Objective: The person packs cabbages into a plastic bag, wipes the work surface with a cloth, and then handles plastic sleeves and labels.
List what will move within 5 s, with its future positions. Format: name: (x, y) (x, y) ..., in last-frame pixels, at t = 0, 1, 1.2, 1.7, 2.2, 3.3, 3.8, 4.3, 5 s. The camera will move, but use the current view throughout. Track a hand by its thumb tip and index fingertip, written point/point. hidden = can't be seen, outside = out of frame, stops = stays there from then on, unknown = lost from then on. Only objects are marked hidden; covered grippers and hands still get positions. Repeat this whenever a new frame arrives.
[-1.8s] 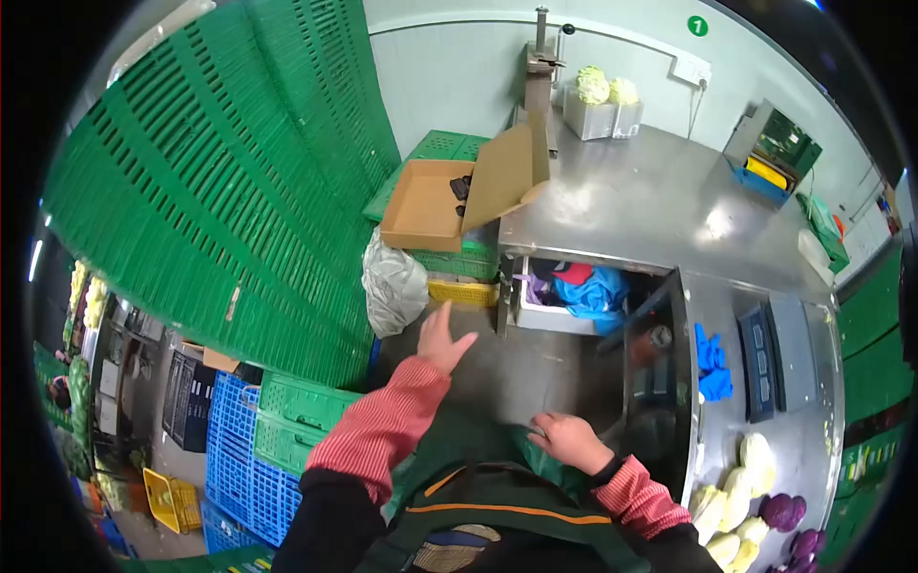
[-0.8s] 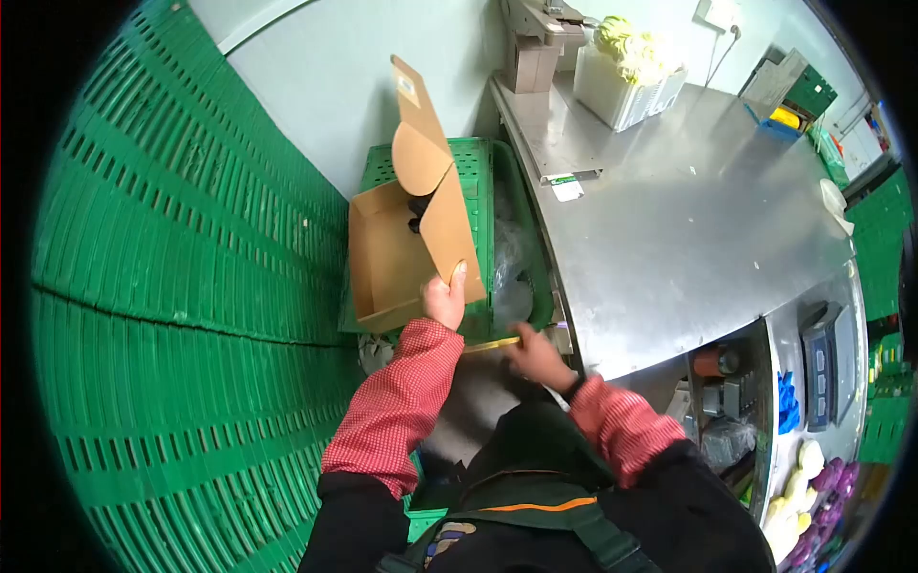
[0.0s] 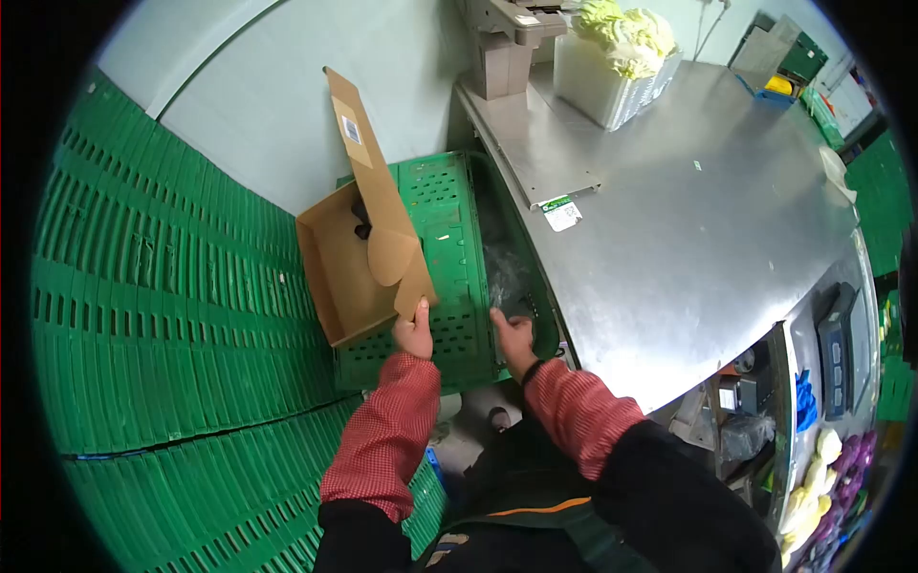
open cardboard box: (366, 251) (422, 206) stops
clear plastic bag: (506, 279) (511, 410) (523, 385) (729, 396) (745, 464) (850, 394) (814, 423) (807, 433) (812, 409)
napa cabbage: hidden hidden hidden (794, 511) (794, 511) (799, 502) hidden (817, 414) (809, 417)
left hand: (422, 299)/(420, 298) (497, 419)/(506, 396) (535, 431)/(536, 375) (791, 431)/(792, 404) (771, 472)/(811, 430) unknown
right hand: (493, 312)/(506, 321) (530, 542)/(535, 537) (664, 516)/(666, 506) (793, 519)/(790, 522) (797, 534)/(793, 538) (790, 518)/(809, 503) unknown

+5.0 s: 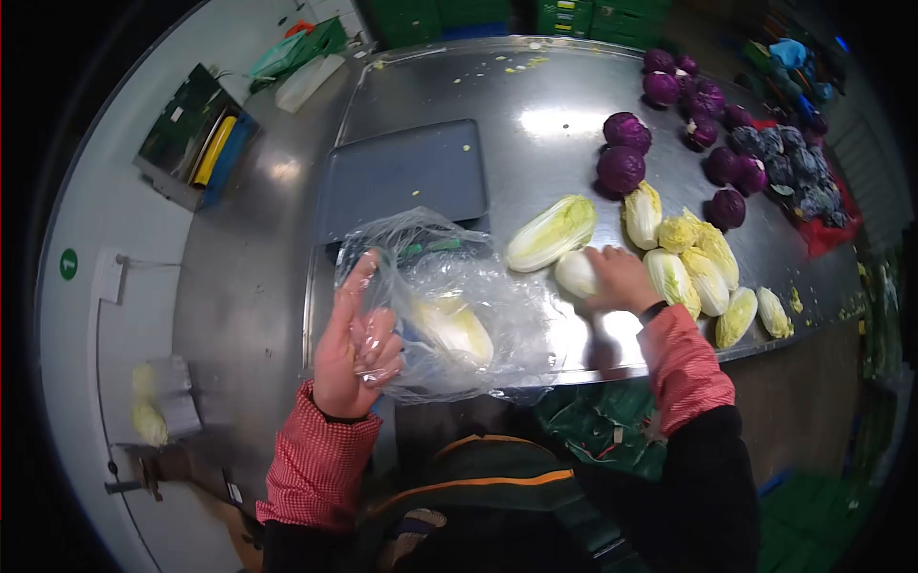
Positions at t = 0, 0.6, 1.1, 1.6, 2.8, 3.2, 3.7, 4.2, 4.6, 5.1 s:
clear plastic bag: (438, 308) (415, 354) (391, 321) (437, 326) (425, 329) (463, 303) (422, 311) (407, 315) (477, 318) (457, 314)
napa cabbage: (585, 272) (441, 327) (501, 281) stops
long greenish napa cabbage: (551, 233) (551, 233) (551, 233) (542, 230) (476, 284) stops
napa cabbage: (671, 282) (671, 282) (671, 282) (671, 282) (671, 282) (659, 286) (422, 322) (396, 331) (405, 344) (405, 344)
napa cabbage: (704, 281) (704, 281) (704, 281) (704, 281) (704, 281) (704, 281) (704, 281) (704, 281) (695, 271) (586, 333)
left hand: (342, 287)/(372, 256) (334, 327)/(396, 285) (264, 284)/(284, 242) (337, 325)/(370, 296) (287, 292)/(315, 256) (333, 291)/(353, 255) (282, 286)/(309, 233) (263, 292)/(280, 251) (324, 296)/(341, 263) (329, 279)/(339, 241)
right hand: (591, 304)/(593, 255) (421, 283)/(411, 298) (407, 358)/(422, 331) (541, 208)/(585, 206) (573, 288)/(603, 277) (658, 301)/(679, 273) (426, 308)/(410, 316) (406, 362)/(416, 323) (696, 294)/(716, 260) (613, 336)/(568, 302)

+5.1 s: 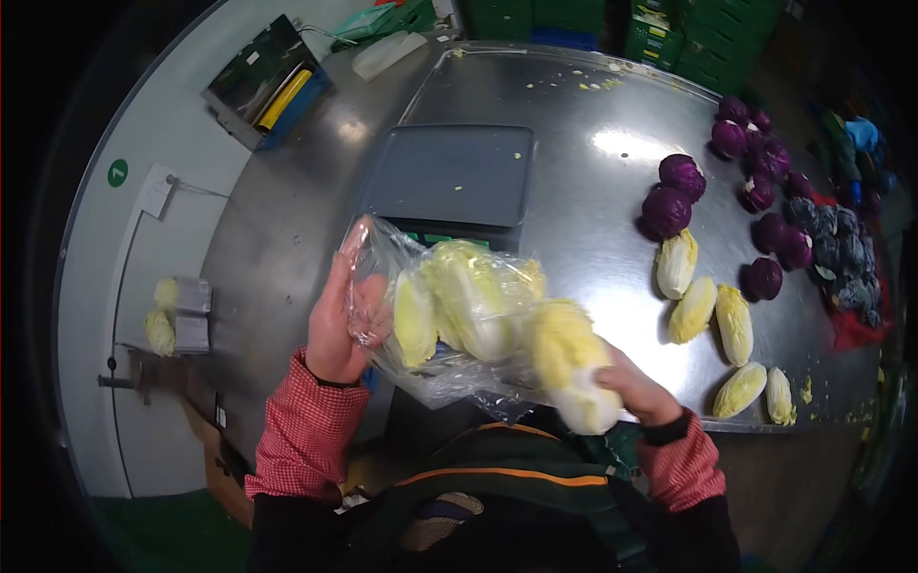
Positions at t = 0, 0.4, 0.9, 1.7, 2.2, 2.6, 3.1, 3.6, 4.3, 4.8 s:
clear plastic bag: (452, 315) (392, 314) (456, 314) (396, 308) (430, 310) (464, 315) (400, 310) (409, 314) (482, 325) (393, 323)
napa cabbage: (574, 365) (433, 281) (440, 300) stops
napa cabbage: (693, 309) (693, 309) (702, 298) (408, 311) (392, 316) stops
napa cabbage: (677, 264) (677, 264) (677, 264) (677, 264) (677, 264) (668, 262) (443, 347) (401, 320) stops
napa cabbage: (740, 390) (740, 390) (740, 390) (740, 390) (740, 390) (740, 390) (740, 390) (740, 390) (729, 388) (419, 338)
left hand: (344, 255)/(364, 223) (272, 287)/(298, 246) (300, 263)/(319, 227) (280, 264)/(310, 223) (291, 265)/(306, 231) (330, 261)/(355, 232) (279, 263)/(309, 225) (285, 274)/(300, 237) (368, 257)/(387, 228) (274, 284)/(309, 244)
right hand: (594, 377)/(567, 331) (422, 284)/(452, 264) (669, 303)/(701, 286) (389, 312)/(421, 273) (518, 288)/(526, 284) (657, 253)/(693, 254) (469, 357)/(451, 311) (423, 387)/(435, 370) (734, 376)/(755, 373) (413, 310)/(403, 294)

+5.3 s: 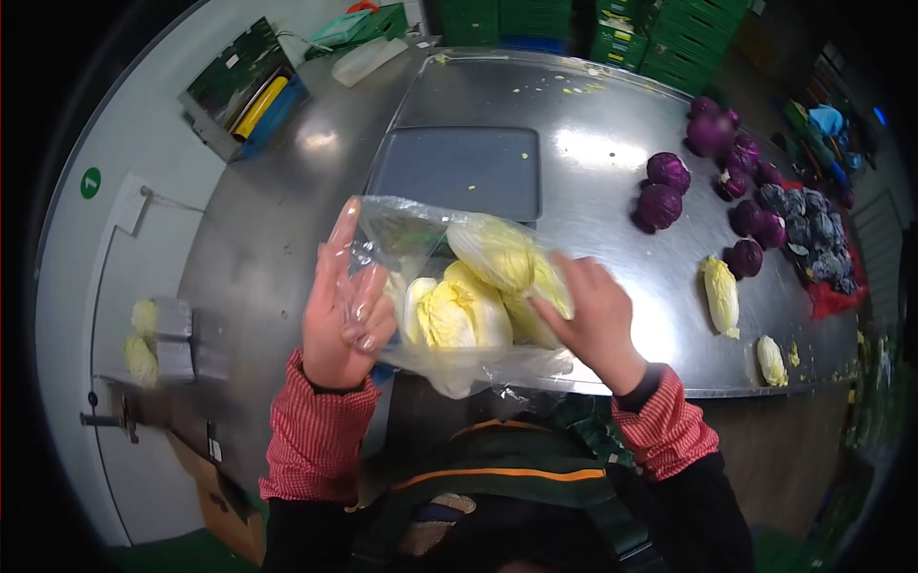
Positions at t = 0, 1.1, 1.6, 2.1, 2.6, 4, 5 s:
clear plastic bag: (459, 294) (573, 283) (566, 296) (524, 319) (525, 300) (535, 317) (519, 316)
long greenish napa cabbage: (534, 315) (570, 299) (558, 308) stops
napa cabbage: (485, 301) (505, 305) (483, 301) stops
napa cabbage: (450, 315) (484, 305) (474, 311) (474, 311) (474, 311) hidden hidden
napa cabbage: (495, 252) (537, 257) stops
napa cabbage: (720, 295) (720, 295) (716, 288) (526, 281) (556, 363) (540, 377) (540, 377)
small napa cabbage: (772, 361) (772, 361) (772, 361) (772, 361) (772, 361) (557, 317) (540, 329)
left hand: (326, 245)/(353, 206) (374, 195)/(408, 179) (424, 210)/(429, 173) (378, 236)/(406, 191) (354, 219)/(370, 174) (384, 251)/(402, 205) (383, 258)/(413, 218)
right hand: (531, 305)/(564, 244) (666, 252)/(664, 264) (712, 290)/(718, 273) (549, 335)/(515, 229) (580, 380)/(561, 331) (534, 314)/(535, 275) (567, 328)/(572, 323)

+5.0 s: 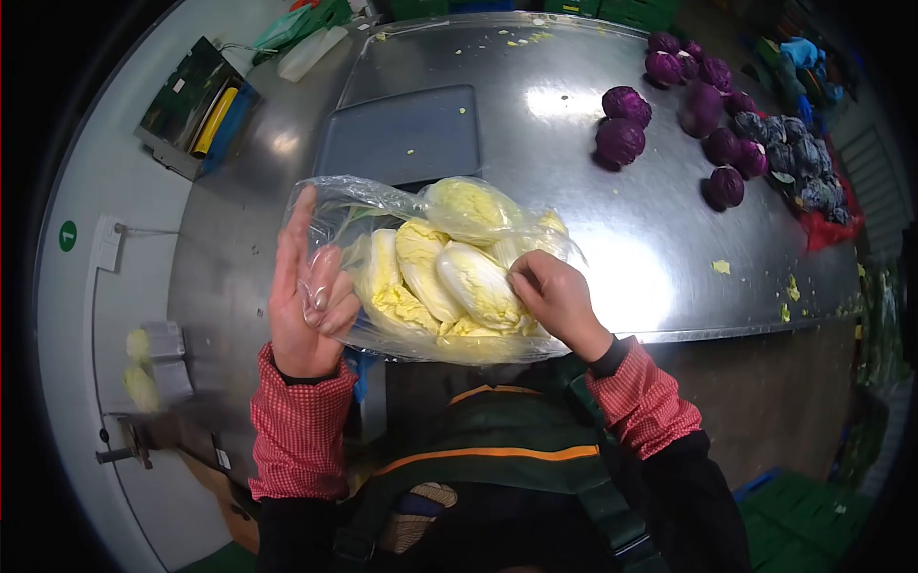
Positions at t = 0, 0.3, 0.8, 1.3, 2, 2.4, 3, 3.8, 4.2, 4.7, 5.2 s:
clear plastic bag: (438, 269) (440, 270) (385, 279) (366, 218) (447, 165) (431, 173) (452, 262) (188, 372) (148, 405) (159, 405) (181, 389)
napa cabbage: (551, 236) (551, 236) (551, 236) (560, 256) hidden hidden hidden hidden hidden hidden hidden
napa cabbage: (387, 282) (387, 282) (387, 282) (368, 249) hidden hidden hidden hidden hidden hidden hidden
napa cabbage: (470, 209) (470, 209) (470, 209) (451, 190) hidden hidden hidden hidden hidden hidden hidden
napa cabbage: (480, 337) (480, 337) (480, 337) (454, 311) hidden hidden hidden hidden hidden hidden hidden
small napa cabbage: (479, 285) (479, 285) (479, 285) (428, 242) hidden hidden hidden hidden hidden hidden hidden
left hand: (284, 236)/(312, 191) (278, 237)/(308, 194) (222, 238)/(259, 205) (167, 120)/(197, 99) (463, 18)/(473, 35) (585, 61)/(577, 70) (442, 328)/(378, 259) (217, 386)/(232, 355) (182, 445)/(180, 412) (189, 439)/(196, 418) (180, 446)/(186, 444)
right hand: (515, 278)/(521, 272) (652, 307)/(654, 328) (635, 250)/(631, 280) (643, 30)/(621, 44) outside (472, 204)/(471, 177) (498, 137)/(478, 152) (77, 282)/(82, 273) (83, 363)/(87, 358) (102, 380)/(111, 386) (178, 408)/(174, 400)

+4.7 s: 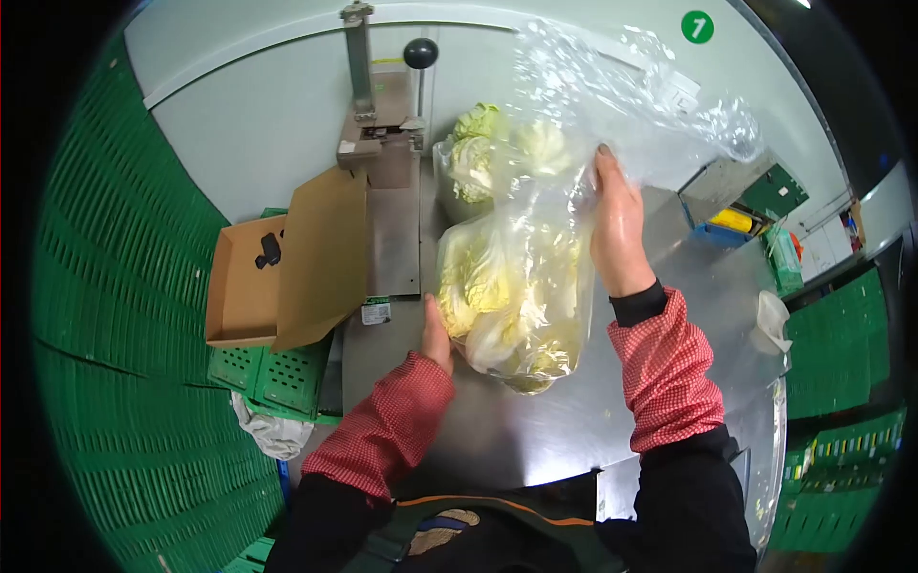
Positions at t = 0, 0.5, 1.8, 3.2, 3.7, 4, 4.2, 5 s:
clear plastic bag: (519, 279) (597, 316) hidden hidden hidden hidden hidden hidden
left hand: (428, 293)/(458, 293) (421, 289)/(408, 270) outside outside outside outside outside outside
right hand: (605, 146)/(585, 170) (484, 276)/(497, 267) outside outside outside outside outside outside

